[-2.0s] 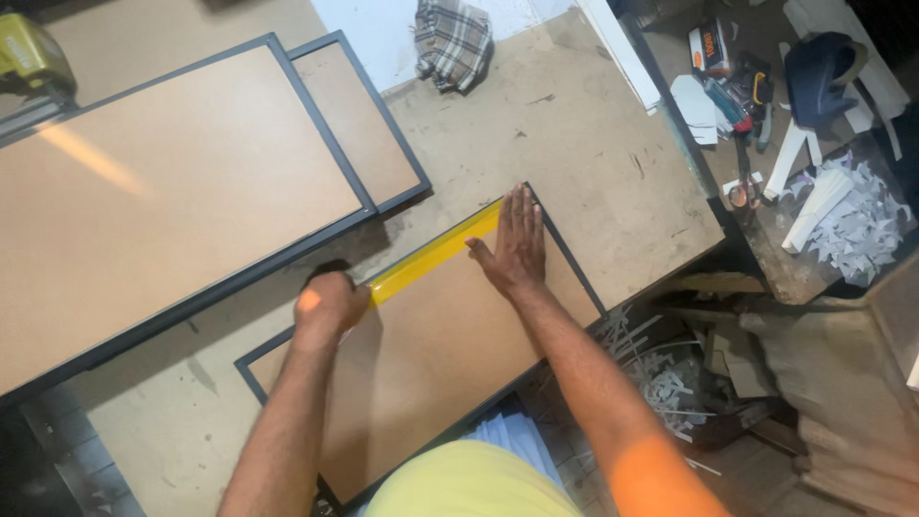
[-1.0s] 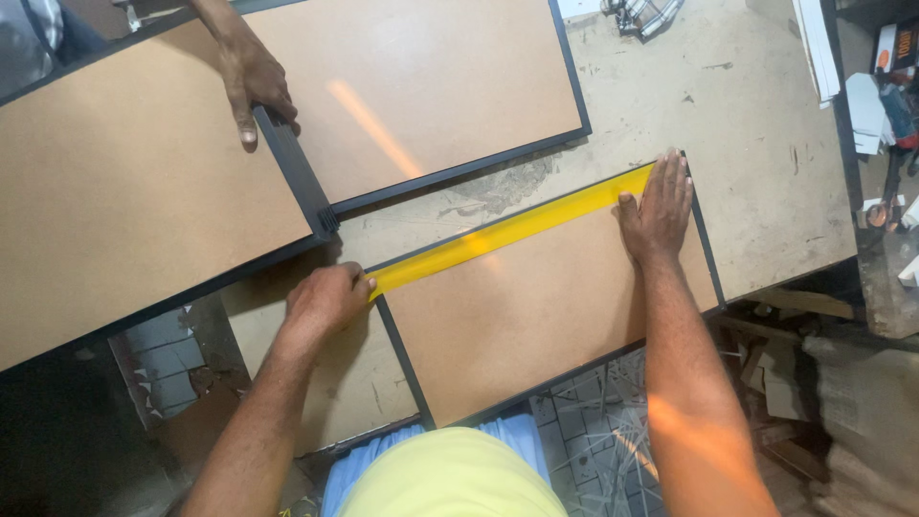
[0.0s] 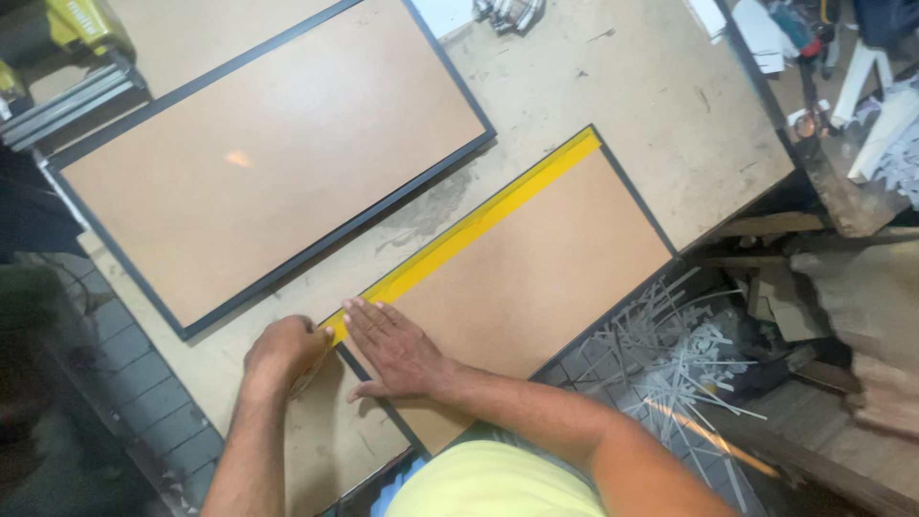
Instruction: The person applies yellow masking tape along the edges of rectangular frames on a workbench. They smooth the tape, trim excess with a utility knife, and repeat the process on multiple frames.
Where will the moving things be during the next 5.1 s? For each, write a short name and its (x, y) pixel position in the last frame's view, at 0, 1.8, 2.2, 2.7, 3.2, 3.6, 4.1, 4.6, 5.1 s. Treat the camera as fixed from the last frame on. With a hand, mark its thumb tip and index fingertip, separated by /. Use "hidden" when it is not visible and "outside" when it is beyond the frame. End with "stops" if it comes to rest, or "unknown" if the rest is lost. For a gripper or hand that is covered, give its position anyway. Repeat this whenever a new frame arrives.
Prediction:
yellow tape roll: (304, 359) (279, 368) (283, 342) (293, 328) (303, 322) (284, 366) (354, 443) (394, 448) (453, 454)
teal and red utility knife: (794, 29) (741, 62) (439, 291) (358, 318) (360, 255) (358, 245) (422, 267) (437, 282) (475, 263)
left hand: (332, 332)/(316, 347) (301, 342)/(289, 350) (306, 322)/(290, 322) (302, 320)/(293, 314) (309, 309)/(300, 313) (274, 358)/(277, 355) (344, 428)/(342, 426) (396, 443)/(368, 439) (444, 441)/(449, 436)
right hand: (350, 394)/(351, 310) (727, 85)/(745, 60) (426, 295)/(429, 288) (326, 337)/(346, 328) (312, 307)/(349, 286) (309, 319)/(341, 284) (377, 343)/(379, 309) (389, 379)/(393, 374) (324, 313)/(328, 309)

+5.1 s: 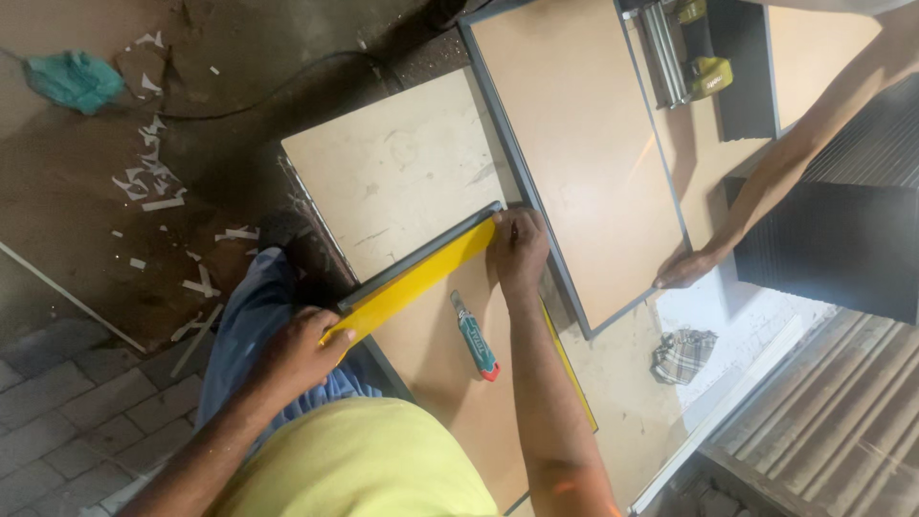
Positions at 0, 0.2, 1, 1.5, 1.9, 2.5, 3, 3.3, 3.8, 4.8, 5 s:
yellow tape roll: (324, 339) (326, 334) (338, 322) (344, 305) (369, 289) (375, 282) (366, 280) (358, 258) (377, 218) (456, 281) (431, 239)
black-edged rectangular frame: (467, 366) (467, 366) (467, 366) (467, 366) (467, 366) (467, 366) (507, 315) (527, 303) (541, 271) (589, 300) (589, 300)
teal and red utility knife: (475, 339) (475, 339) (475, 339) (475, 339) (484, 315) (410, 295) (461, 366) (471, 344) (477, 302) (510, 428) (506, 444)
left hand: (349, 331)/(341, 331) (349, 321)/(339, 326) (361, 301)/(349, 308) (366, 282)/(355, 289) (389, 267)/(371, 277) (395, 259)/(379, 265) (392, 253)/(377, 268) (382, 242)/(364, 246) (403, 209)/(391, 206) (466, 312)/(468, 288) (440, 266)/(431, 246)
right hand: (501, 219)/(503, 222) (503, 211)/(501, 213) (507, 210)/(529, 196) (387, 277)/(454, 234) (479, 312)/(493, 300) (422, 306)/(432, 296) (449, 366)/(480, 348) (461, 353)/(500, 304) (475, 312)/(507, 276) (526, 407)/(523, 409) (522, 427)/(520, 431)

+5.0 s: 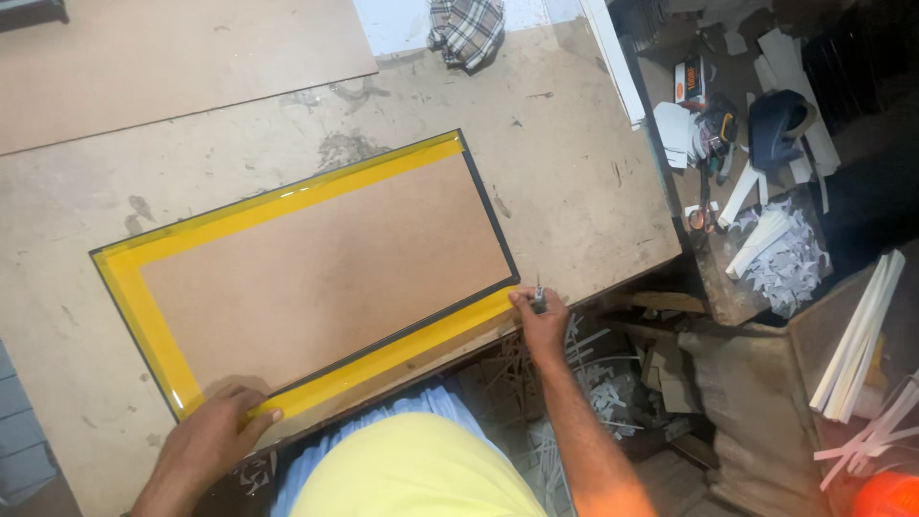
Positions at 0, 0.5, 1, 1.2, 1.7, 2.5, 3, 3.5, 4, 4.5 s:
yellow tape roll: (241, 419) (248, 389) (253, 388) (252, 386) (260, 379) (274, 383) (161, 447) (184, 428) (188, 422) (190, 417)
teal and red utility knife: (538, 299) (524, 283) (522, 281) (522, 282) (555, 255) (559, 245) stops
left hand: (274, 412)/(260, 404) (277, 383)/(265, 380) (283, 383)/(268, 380) (284, 386)/(268, 383) (290, 386)/(273, 379) (301, 383)/(291, 379) (204, 433)/(193, 432) (214, 424)/(207, 416) (222, 418)/(211, 411) (225, 415)/(206, 413)
right hand: (514, 294)/(520, 294) (507, 281)/(515, 279) (506, 278)/(516, 278) (505, 278)/(518, 277) (529, 265)/(560, 253) (398, 366)/(440, 292) (410, 350)/(447, 284) (410, 350)/(449, 281) (327, 388)/(371, 320) (281, 432)/(292, 365)

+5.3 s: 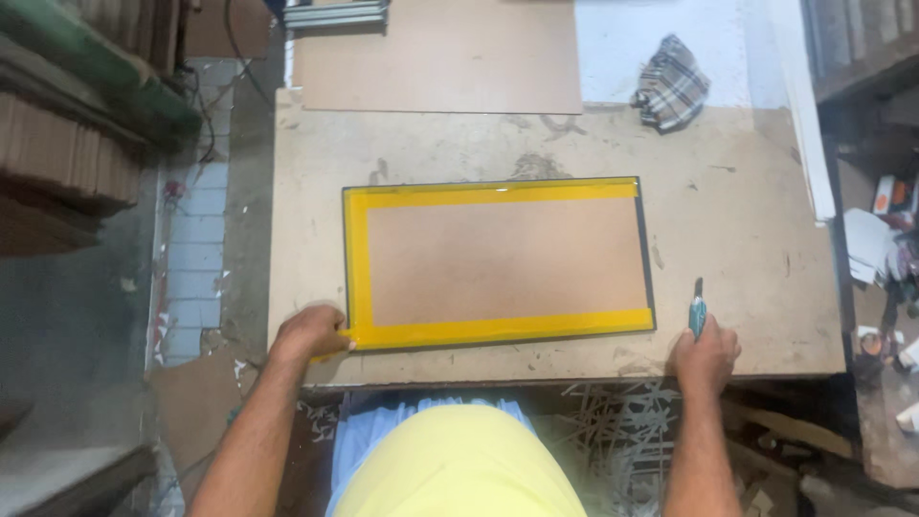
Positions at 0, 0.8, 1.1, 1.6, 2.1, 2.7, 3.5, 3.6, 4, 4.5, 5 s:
yellow tape roll: (324, 345) (324, 346) (326, 346) (319, 350) (289, 383) (417, 419) (514, 387) (525, 379) (550, 365) (533, 405) (532, 393)
black-edged rectangular frame: (497, 261) (497, 261) (497, 261) (497, 261) (497, 261) (463, 257) (416, 287) stops
teal and red utility knife: (698, 314) (341, 353) (330, 354) (351, 327) (398, 332) (640, 277) (586, 240) stops
left hand: (350, 348)/(336, 340) (346, 333)/(344, 330) (348, 330)/(347, 326) (346, 332)/(345, 330) (296, 382)/(305, 367) (420, 409)/(405, 382) (527, 380)/(484, 354) (540, 374)/(491, 347) (565, 359)/(515, 335) (544, 386)/(536, 382) (540, 372)/(540, 377)
right hand: (690, 331)/(706, 316) (347, 359)/(365, 364) (338, 359)/(356, 366) (348, 336)/(382, 335) (402, 336)/(423, 334) (631, 275)/(635, 263) (575, 271)/(570, 244) (558, 322)/(546, 301) (549, 333)/(554, 326) (547, 210)/(550, 206) (542, 210)/(548, 206)

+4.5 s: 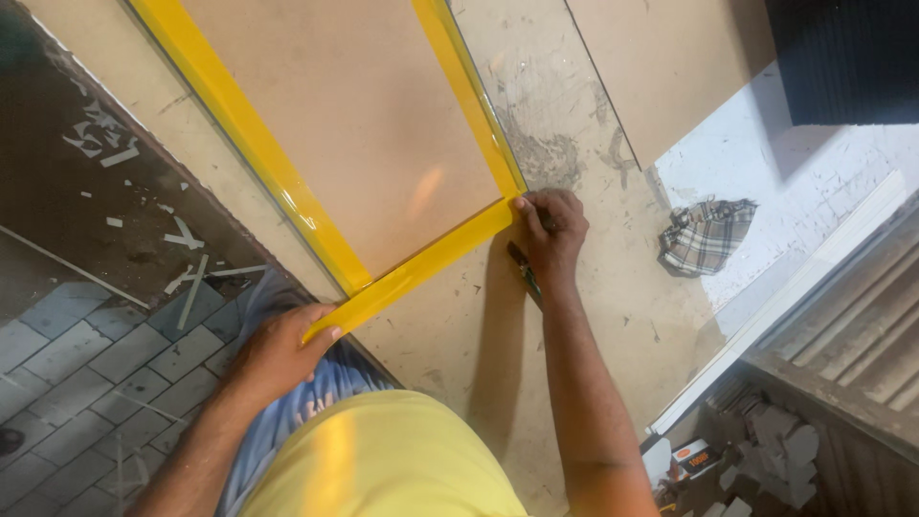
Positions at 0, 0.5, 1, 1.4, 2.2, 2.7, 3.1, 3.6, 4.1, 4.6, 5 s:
yellow tape roll: (310, 332) (322, 323) (323, 323) (330, 319) (322, 348) (330, 336) (330, 337) (341, 328) (297, 319) (61, 238) outside
black-edged rectangular frame: (323, 101) (323, 101) (323, 101) (323, 101) (323, 101) (323, 101) (323, 101) (323, 101) (323, 101) (300, 24) (354, 165)
teal and red utility knife: (526, 273) (526, 273) (526, 273) (526, 273) (526, 273) (521, 309) (362, 345) (363, 345) (380, 365) (358, 296) (457, 369)
left hand: (338, 329)/(337, 315) (349, 316)/(345, 315) (352, 313)/(347, 317) (353, 309)/(341, 318) (356, 305)/(340, 312) (356, 303)/(344, 305) (352, 294)/(342, 301) (360, 290)/(357, 291) (314, 284)/(311, 286) (55, 211)/(65, 206) outside
right hand: (521, 202)/(528, 203) (519, 198)/(527, 200) (519, 196)/(528, 200) (509, 210)/(529, 194) (405, 312)/(454, 236) (515, 304)/(548, 281) (387, 336)/(403, 329) (382, 337)/(399, 336) (392, 349)/(405, 343) (332, 279)/(377, 292) (431, 346)/(459, 371)

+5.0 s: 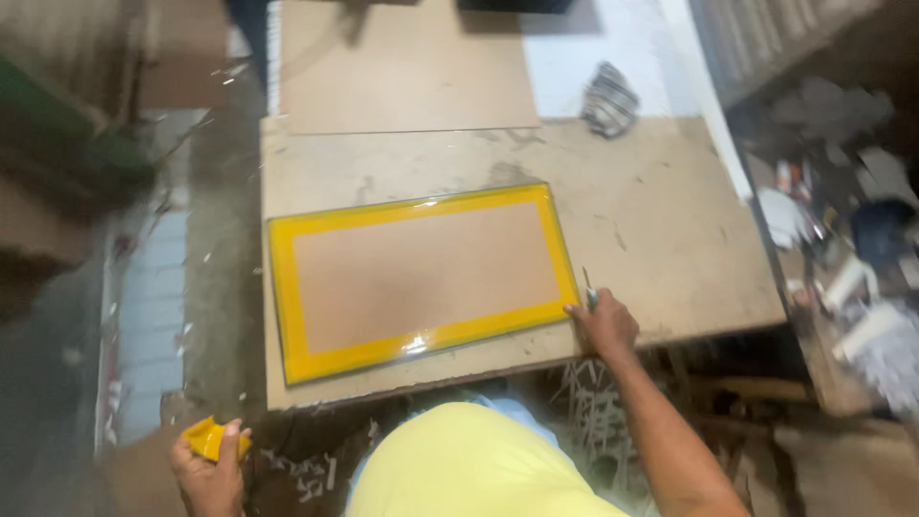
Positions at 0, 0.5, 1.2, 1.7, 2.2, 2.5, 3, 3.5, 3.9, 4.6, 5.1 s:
yellow tape roll: (214, 439) hidden hidden hidden hidden hidden (286, 300) (188, 355) (196, 376) (202, 371) (433, 331)
black-edged rectangular frame: (424, 279) (390, 276) (396, 288) (430, 281) (430, 281) (430, 281) (430, 281) (430, 281) hidden hidden hidden
teal and red utility knife: (590, 297) (564, 408) (607, 304) stops
black-edged rectangular frame: hidden hidden hidden hidden outside (609, 26) (537, 208) (393, 293) (386, 287) (389, 285) (413, 259)
left hand: (228, 431)/(203, 427) (364, 315)/(355, 297) (346, 324)/(332, 315) (353, 341)/(337, 342) unknown
right hand: (565, 308)/(595, 303) (548, 413)/(569, 403) (534, 277)/(559, 255) outside outside (652, 101)/(637, 99) (676, 303)/(651, 287) (542, 276)/(539, 267) (531, 355)/(547, 321) (537, 353)/(552, 330) (463, 333)/(469, 303)

